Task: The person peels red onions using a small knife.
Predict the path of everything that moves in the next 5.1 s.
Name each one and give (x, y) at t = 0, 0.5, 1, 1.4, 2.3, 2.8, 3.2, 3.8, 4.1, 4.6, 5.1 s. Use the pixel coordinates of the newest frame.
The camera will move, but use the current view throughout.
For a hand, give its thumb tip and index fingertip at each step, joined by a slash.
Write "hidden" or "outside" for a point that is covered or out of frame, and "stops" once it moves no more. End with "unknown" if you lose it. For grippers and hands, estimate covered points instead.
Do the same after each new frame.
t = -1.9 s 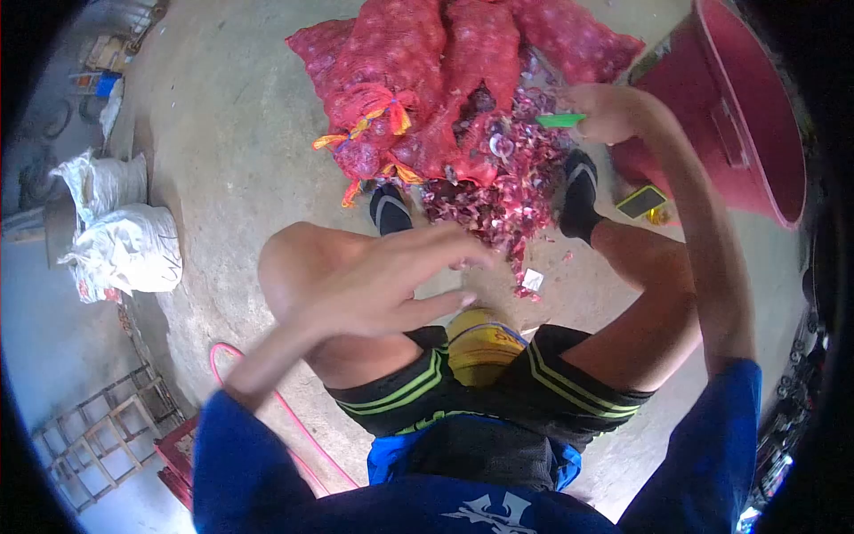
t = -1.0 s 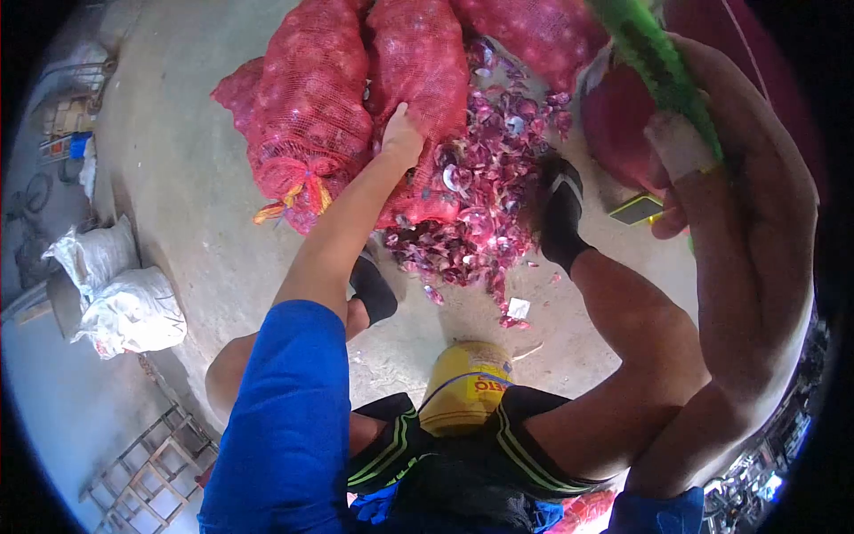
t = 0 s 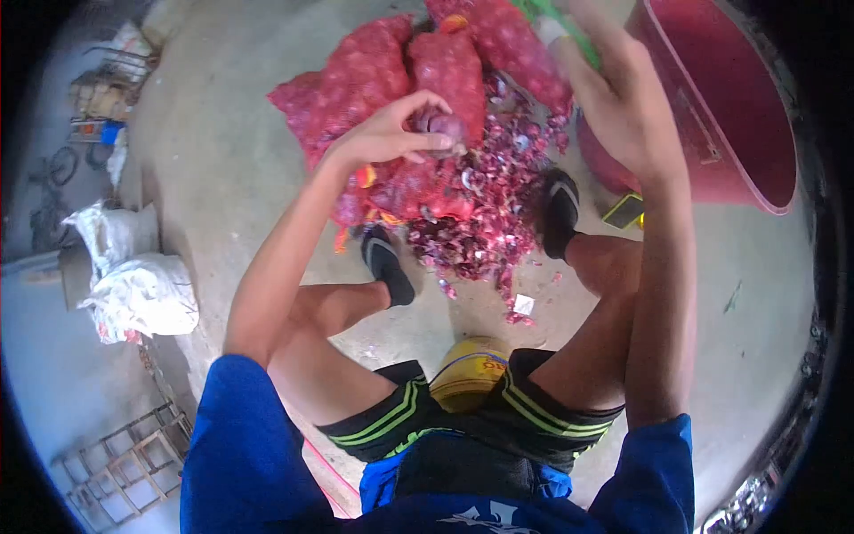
small green-handled knife: (550, 19) (414, 71) (455, 23) (424, 83) (380, 131) (368, 136) (362, 141) (364, 140) (360, 126) (376, 120) (386, 92)
red onion: (438, 131) (358, 136) (365, 151) (355, 138) (308, 116) (302, 123) (295, 136) (276, 156) (272, 150) (289, 153) (294, 145)
left hand: (447, 139)/(447, 114) (289, 119)/(363, 99) (400, 142)/(390, 108) (319, 116)/(346, 100) (331, 157)/(297, 69) (327, 161)/(291, 77) (322, 181)/(290, 83) (302, 198)/(253, 105) (313, 187)/(237, 112) (345, 193)/(250, 118) (331, 197)/(258, 102)
right hand: (553, 40)/outside (353, 137)/(371, 67) (382, 77)/(393, 73) (432, 99)/(446, 83) (390, 173)/(395, 126) (384, 165)/(393, 130) (373, 169)/(396, 133) (365, 176)/(391, 134) (361, 161)/(389, 125) (375, 145)/(391, 115) (382, 94)/(371, 69)

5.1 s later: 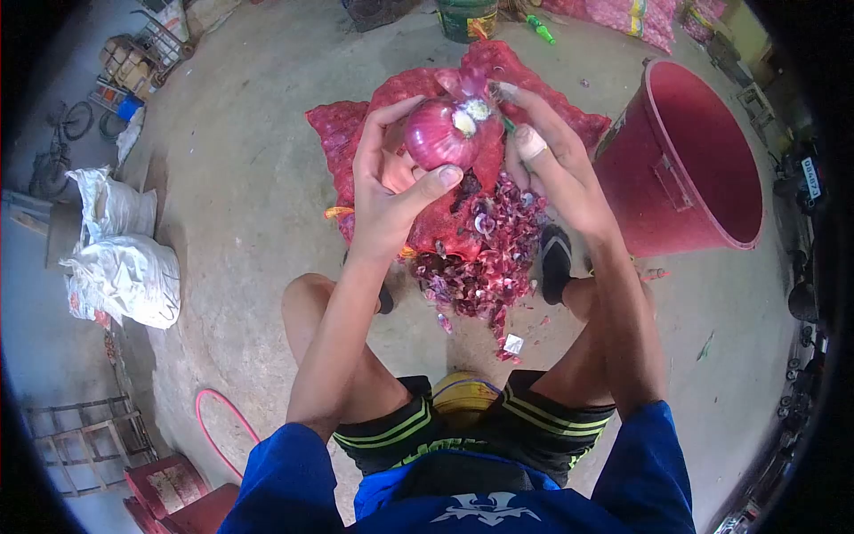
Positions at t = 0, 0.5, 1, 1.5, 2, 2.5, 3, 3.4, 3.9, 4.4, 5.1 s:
small green-handled knife: (507, 123) (489, 108) (485, 117) (532, 131) (511, 112) (458, 133) (455, 139) (503, 114) (475, 141) (498, 101) (464, 149)
red onion: (440, 135) (447, 133) (459, 130) (433, 121) (408, 121) (400, 115) (400, 109) (413, 122) (431, 151) (448, 155) (413, 131)
left hand: (461, 175)/(414, 97) (469, 173)/(420, 95) (481, 164)/(436, 92) (472, 146)/(424, 89) (423, 153)/(394, 87) (410, 135)/(386, 84) (410, 129)/(380, 76) (409, 133)/(404, 90) (417, 151)/(442, 132) (464, 192)/(446, 99) (438, 158)/(403, 90)
right hand: (515, 122)/(492, 106) (491, 126)/(478, 88) (487, 133)/(466, 103) (526, 102)/(515, 80) (509, 134)/(500, 130) (472, 163)/(469, 125) (457, 165)/(461, 129) (516, 117)/(498, 125) (481, 156)/(456, 111) (505, 120)/(492, 88) (472, 166)/(459, 111)

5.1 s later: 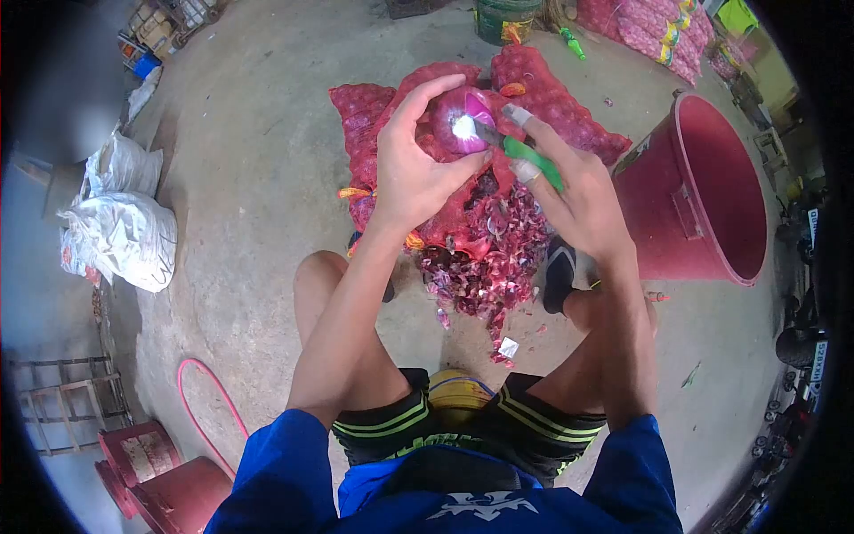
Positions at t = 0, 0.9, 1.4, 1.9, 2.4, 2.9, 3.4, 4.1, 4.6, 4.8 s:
small green-handled knife: (515, 148) (491, 147) (497, 117) (501, 132) (525, 108) (509, 120) (530, 109) (515, 154) (507, 126) (571, 94)
left hand: (484, 152)/(462, 79) (480, 162)/(436, 78) (486, 148)/(456, 86) (494, 150)/(455, 79) (498, 141)/(444, 72) (496, 147)/(450, 71) (459, 117)/(466, 87) (502, 160)/(477, 94) (494, 143)/(470, 91) (483, 157)/(474, 100)
right hand: (520, 165)/(516, 110) (494, 165)/(490, 106) (504, 127)/(488, 99) (509, 153)/(508, 104) (527, 127)/(518, 93) (512, 135)/(503, 90) (530, 127)/(520, 94) (518, 172)/(508, 104) (511, 139)/(506, 93) (572, 109)/(570, 71)

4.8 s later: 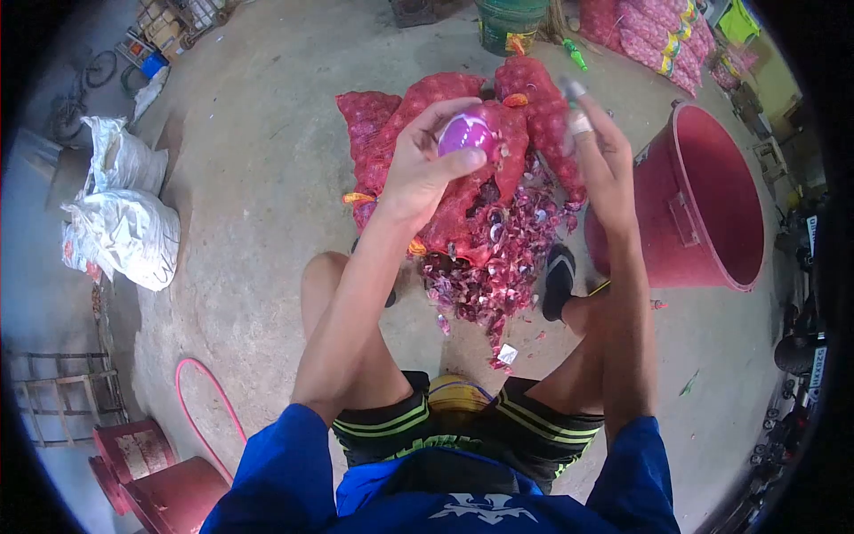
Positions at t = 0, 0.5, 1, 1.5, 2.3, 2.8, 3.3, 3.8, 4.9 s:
small green-handled knife: (571, 104) (514, 151) (512, 140) (551, 138) (509, 158) (507, 147) (506, 138) (509, 146) (540, 151)
red onion: (467, 139) (477, 131) (474, 140) (474, 146) (455, 134) (466, 135) (472, 133) (467, 131) (487, 136)
left hand: (487, 163)/(479, 109) (484, 145)/(476, 101) (469, 133)/(477, 112) (500, 173)/(479, 114) (481, 156)/(445, 95) (488, 157)/(453, 109) (500, 153)/(459, 111) (501, 153)/(448, 108) (500, 158)/(486, 105)
right hand: (572, 119)/(570, 82) (512, 168)/(512, 105) (520, 156)/(507, 114) (553, 151)/(550, 121) (508, 173)/(508, 125) (501, 159)/(508, 125) (507, 152)/(503, 110) (518, 156)/(516, 110) (546, 167)/(542, 108)

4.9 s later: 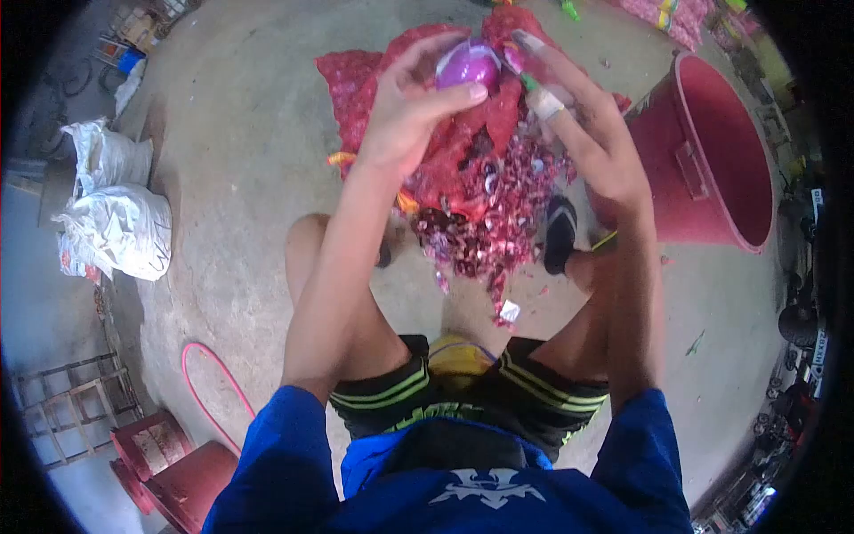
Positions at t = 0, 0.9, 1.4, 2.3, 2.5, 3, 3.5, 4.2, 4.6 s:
small green-handled knife: (528, 84) (529, 100) (543, 75) (521, 93) (523, 89) (563, 69) (535, 103) (543, 79) (582, 39)
red onion: (467, 72) (476, 91) (458, 63) (462, 61) (466, 63) (488, 94) (486, 87) (489, 91) (507, 94)
left hand: (482, 94)/(464, 41) (505, 117)/(487, 53) (463, 77)/(455, 40) (500, 89)/(457, 37) (498, 94)/(464, 45) (497, 113)/(497, 73) (505, 106)/(495, 70) (508, 101)/(496, 66) (526, 134)/(508, 54)
right hand: (537, 101)/(528, 38) (533, 113)/(514, 61) (551, 90)/(545, 50) (523, 111)/(523, 37) (522, 107)/(525, 32) (561, 76)/(565, 27) (540, 121)/(523, 51) (548, 95)/(527, 53) (580, 56)/(569, 35)

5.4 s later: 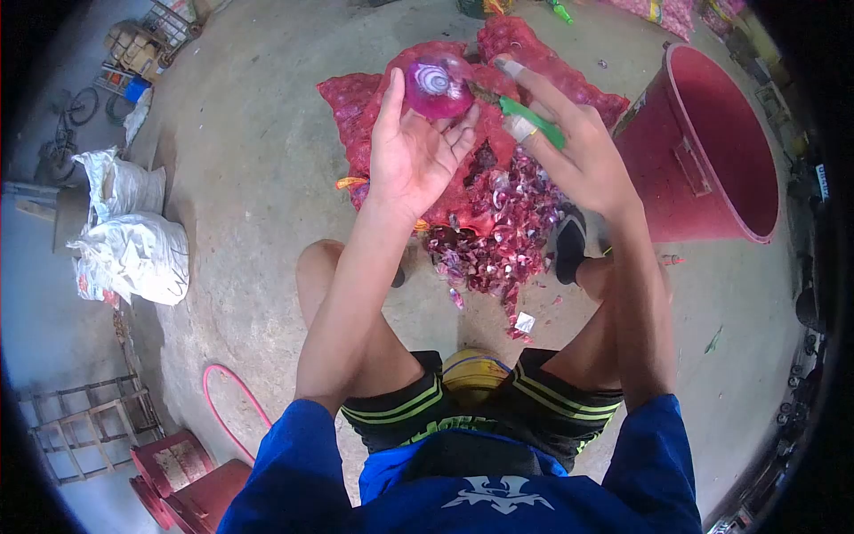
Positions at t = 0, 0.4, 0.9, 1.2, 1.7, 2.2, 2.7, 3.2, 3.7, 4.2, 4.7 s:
small green-handled knife: (514, 109) (499, 107) (492, 98) (499, 107) (517, 94) (507, 88) (503, 97) (576, 59) (507, 115) (513, 95) (527, 106)
red onion: (438, 87) (427, 80) (435, 84) (444, 92) (458, 91) (460, 82) (459, 82) (477, 87) (437, 84) (442, 88) (463, 94)
left hand: (387, 73)/(449, 76) (374, 74)/(440, 71) (380, 69)/(442, 65) (389, 73)/(452, 73) (398, 71)/(462, 69) (489, 106)/(444, 52) (495, 111)/(437, 51) (496, 132)/(463, 45) (480, 108)/(430, 46) (476, 109)/(434, 49) (501, 133)/(457, 54)
right hand: (514, 127)/(509, 66) (497, 129)/(498, 69) (500, 122)/(495, 78) (501, 126)/(486, 63) (509, 102)/(493, 56) (509, 104)/(491, 63) (510, 115)/(488, 67) (579, 70)/(573, 42) (506, 131)/(500, 74) (522, 110)/(506, 76) (522, 121)/(498, 72)

